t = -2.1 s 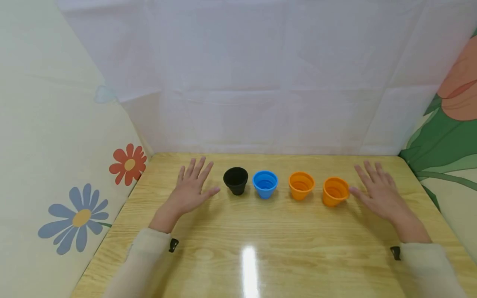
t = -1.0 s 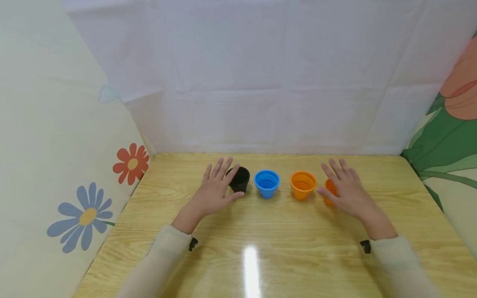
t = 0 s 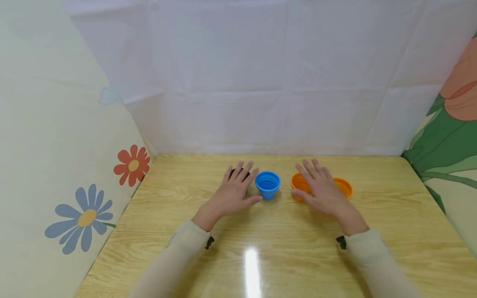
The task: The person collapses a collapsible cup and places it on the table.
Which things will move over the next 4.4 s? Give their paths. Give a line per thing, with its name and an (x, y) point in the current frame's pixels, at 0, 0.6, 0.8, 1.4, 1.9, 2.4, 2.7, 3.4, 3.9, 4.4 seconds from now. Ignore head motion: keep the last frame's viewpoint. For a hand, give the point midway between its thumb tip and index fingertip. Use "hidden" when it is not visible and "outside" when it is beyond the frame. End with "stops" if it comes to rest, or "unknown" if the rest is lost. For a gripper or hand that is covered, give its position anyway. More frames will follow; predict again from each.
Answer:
blue collapsible cup: (268, 185) (268, 185) (268, 185) (268, 185) (268, 185) (269, 186) (270, 196) (278, 211) (277, 213) (281, 221)
right hand: (279, 177) (267, 178) (264, 179) (257, 182) (256, 184) (258, 180) (260, 187) (265, 200) (268, 202) (269, 207)

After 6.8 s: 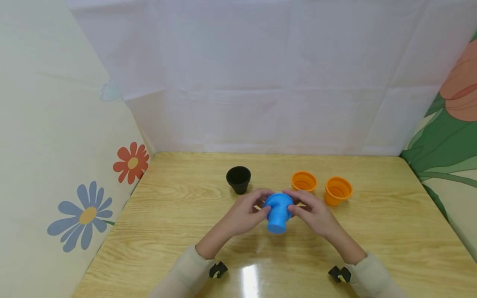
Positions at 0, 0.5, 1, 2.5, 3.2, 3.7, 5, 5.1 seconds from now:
blue collapsible cup: (278, 211) (278, 212) (280, 212) (283, 207) (281, 200) (281, 195) (284, 185) (283, 183)
left hand: (258, 200) (259, 200) (260, 201) (264, 199) (261, 194) (261, 188) (262, 180) (263, 179)
right hand: (270, 198) (268, 198) (271, 199) (272, 201) (274, 196) (274, 191) (274, 180) (274, 178)

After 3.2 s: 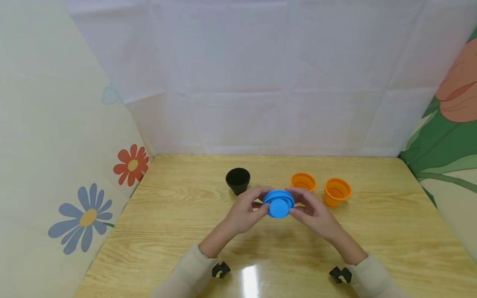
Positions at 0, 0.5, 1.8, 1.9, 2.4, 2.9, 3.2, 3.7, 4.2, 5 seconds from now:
blue collapsible cup: (279, 203) (280, 197) (283, 188) (282, 185) (280, 182) (279, 185) (279, 185) (274, 178) (277, 181) (279, 193)
left hand: (258, 197) (258, 190) (260, 182) (261, 181) (259, 179) (258, 181) (258, 177) (252, 171) (254, 179) (259, 186)
right hand: (272, 199) (273, 194) (273, 182) (273, 180) (269, 179) (268, 180) (268, 180) (270, 180) (271, 178) (268, 181)

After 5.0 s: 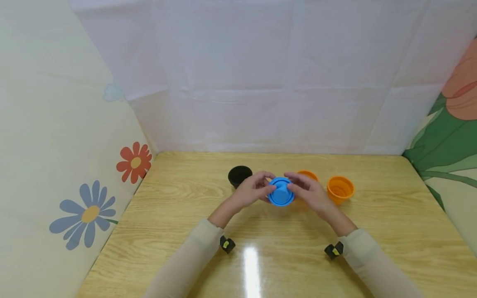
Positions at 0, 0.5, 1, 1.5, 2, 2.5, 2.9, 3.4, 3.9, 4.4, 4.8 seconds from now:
blue collapsible cup: (281, 191) (281, 190) (280, 194) (282, 190) (277, 185) (277, 182) (278, 183) (281, 188) (282, 190) (280, 191) (278, 195)
left hand: (261, 183) (262, 181) (261, 183) (262, 179) (257, 178) (256, 178) (257, 182) (261, 194) (257, 182) (255, 185) (254, 189)

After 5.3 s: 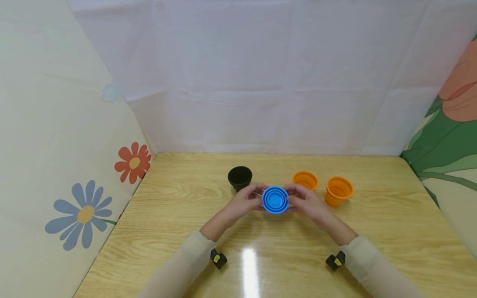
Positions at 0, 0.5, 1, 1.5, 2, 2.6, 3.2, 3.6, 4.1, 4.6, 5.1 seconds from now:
blue collapsible cup: (275, 200) (274, 202) (274, 205) (274, 207) (275, 209) stops
left hand: (252, 194) (250, 196) (251, 199) (252, 201) (252, 204) (250, 203) (243, 190) (229, 177) (225, 178) stops
right hand: (268, 192) (268, 195) (268, 199) (268, 201) (268, 202) (267, 202) (264, 196) (254, 183) (241, 177) (234, 178) (232, 181)

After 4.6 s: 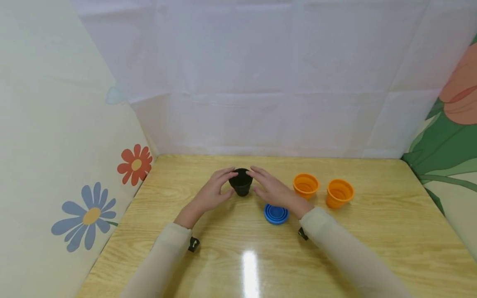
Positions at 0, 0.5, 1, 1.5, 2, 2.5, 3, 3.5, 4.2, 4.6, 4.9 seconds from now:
black collapsible cup: (241, 182) (242, 182) (248, 184) (258, 189) (267, 196) (274, 200) (276, 200) (273, 195) stops
left hand: (221, 181) (223, 181) (227, 176) (239, 180) (248, 185) (252, 189) (254, 192) (252, 188) (250, 186) (252, 187) (248, 185)
right hand: (235, 179) (233, 183) (236, 177) (247, 180) (256, 186) (263, 191) stops

